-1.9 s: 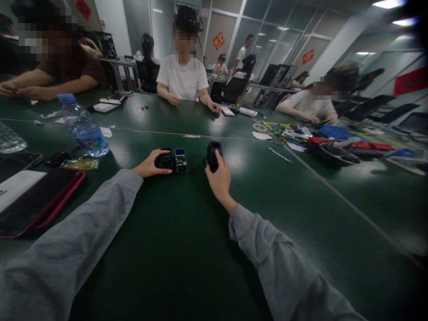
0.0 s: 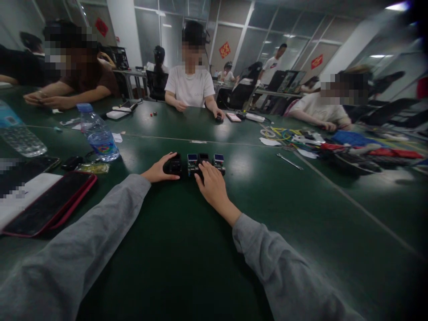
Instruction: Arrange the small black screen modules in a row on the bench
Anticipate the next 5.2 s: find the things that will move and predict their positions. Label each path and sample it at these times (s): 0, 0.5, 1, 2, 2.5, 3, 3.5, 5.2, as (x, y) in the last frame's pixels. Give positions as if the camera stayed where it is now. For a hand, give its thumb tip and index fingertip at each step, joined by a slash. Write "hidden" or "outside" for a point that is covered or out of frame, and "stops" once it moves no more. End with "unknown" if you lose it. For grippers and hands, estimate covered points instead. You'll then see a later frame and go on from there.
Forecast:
black module casing: (203, 160) (205, 165) (205, 165) (205, 165) (205, 165) (205, 165) (210, 167) hidden
circuit board with small screen: (219, 164) (219, 164) (220, 165) (270, 186) (317, 215) (418, 279) stops
left hand: (177, 179)/(177, 154) (177, 177)/(172, 150) (177, 173)/(173, 150) (171, 160)/(171, 156) (172, 160)/(170, 161) (171, 159)/(170, 164) stops
right hand: (198, 175)/(199, 165) (217, 167)/(217, 158) (221, 170)/(219, 160) (270, 191)/(273, 181) unknown

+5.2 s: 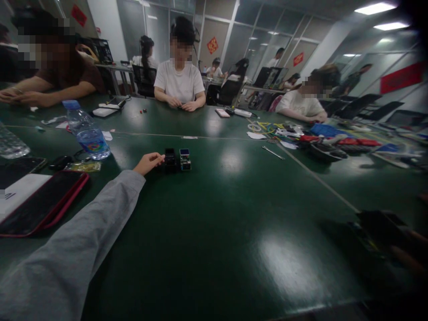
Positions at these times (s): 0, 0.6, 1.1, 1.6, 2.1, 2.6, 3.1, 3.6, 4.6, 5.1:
black module casing: hidden hidden (323, 223) (186, 201) (185, 205) stops
left hand: (165, 157)/(163, 162) (165, 157)/(163, 162) (165, 157)/(162, 162) (165, 157)/(163, 163) (166, 157)/(163, 163) (168, 160)/(164, 157) (169, 161)/(167, 154) (169, 160)/(168, 154) (171, 173)/(168, 146) (171, 173)/(168, 146)

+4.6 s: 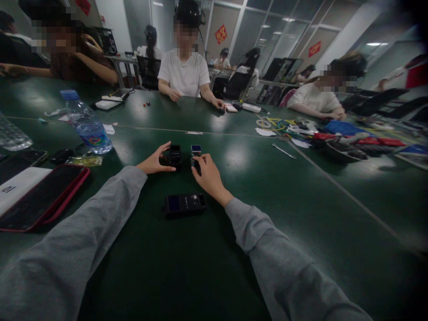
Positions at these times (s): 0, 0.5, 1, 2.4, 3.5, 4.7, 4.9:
circuit board with small screen: (196, 156) (196, 156) (196, 157) (198, 157) (199, 157) (335, 215) (384, 236)
right hand: (194, 168)/(194, 159) (194, 167)/(194, 159) (194, 168)/(194, 159) (197, 167)/(197, 159) (200, 166)/(200, 152) unknown

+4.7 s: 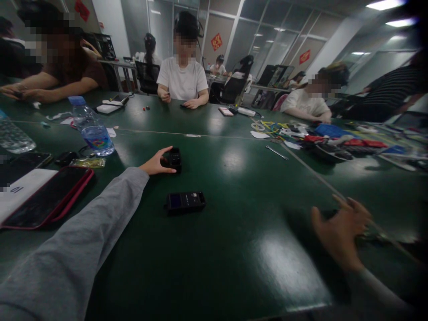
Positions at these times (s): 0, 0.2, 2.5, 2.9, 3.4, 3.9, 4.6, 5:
black module casing: (173, 160) (173, 160) hidden (199, 169) (183, 165) (183, 164) (187, 165) (182, 161)
circuit board with small screen: (321, 208) (358, 223) hidden hidden hidden hidden hidden hidden
left hand: (173, 171)/(172, 146) (169, 172)/(172, 145) (173, 168)/(174, 153) (173, 163)/(174, 153) (174, 156)/(174, 156) (181, 155)/(178, 150) (183, 158)/(182, 152) (187, 166)/(185, 150)

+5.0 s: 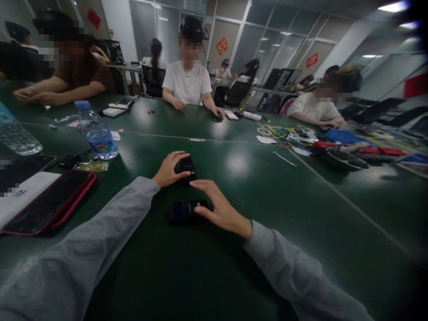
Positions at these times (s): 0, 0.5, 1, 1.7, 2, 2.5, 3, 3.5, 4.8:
black module casing: (187, 210) (219, 199) (206, 165) (205, 165) (205, 165) (205, 165) (206, 164) (204, 165) (211, 165)
left hand: (190, 173)/(189, 155) (191, 183)/(190, 157) (189, 179)/(187, 156) (185, 176)/(185, 155) (185, 176)/(185, 155) (186, 177)/(186, 155) (185, 176)/(185, 155) (186, 177)/(185, 154) (185, 170)/(182, 147)
right hand: (195, 207)/(192, 184) (224, 210)/(221, 188) (204, 173)/(212, 158) (202, 175)/(211, 160) (202, 175)/(211, 159) (202, 175)/(208, 159) (204, 173)/(210, 157) (203, 174)/(209, 158) (210, 173)/(215, 159)

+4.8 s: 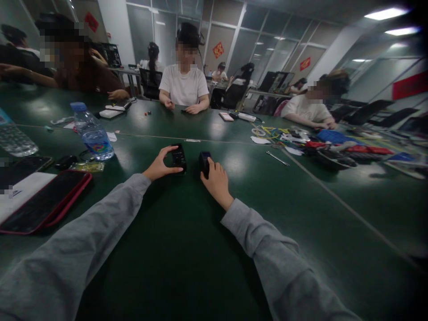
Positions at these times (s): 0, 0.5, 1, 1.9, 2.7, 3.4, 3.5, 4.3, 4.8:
black module casing: (179, 158) (160, 163) (163, 165) (165, 164) (170, 165) (173, 163) stops
black module casing: (205, 164) (206, 163) (197, 157) (193, 160) (194, 163) stops
left hand: (180, 169)/(177, 147) (164, 176)/(164, 156) (166, 176)/(166, 157) (168, 177)/(168, 157) (173, 176)/(172, 155) (183, 177)/(186, 167) (183, 177)/(186, 167) (166, 156)/(153, 163) (168, 156)/(156, 163)
right hand: (204, 172)/(209, 158) (204, 172)/(210, 158) (196, 169)/(202, 152) (185, 176)/(182, 168) (212, 165)/(210, 159) (207, 167)/(206, 161) (205, 168)/(205, 161) (213, 164)/(211, 161) (204, 167)/(204, 162)

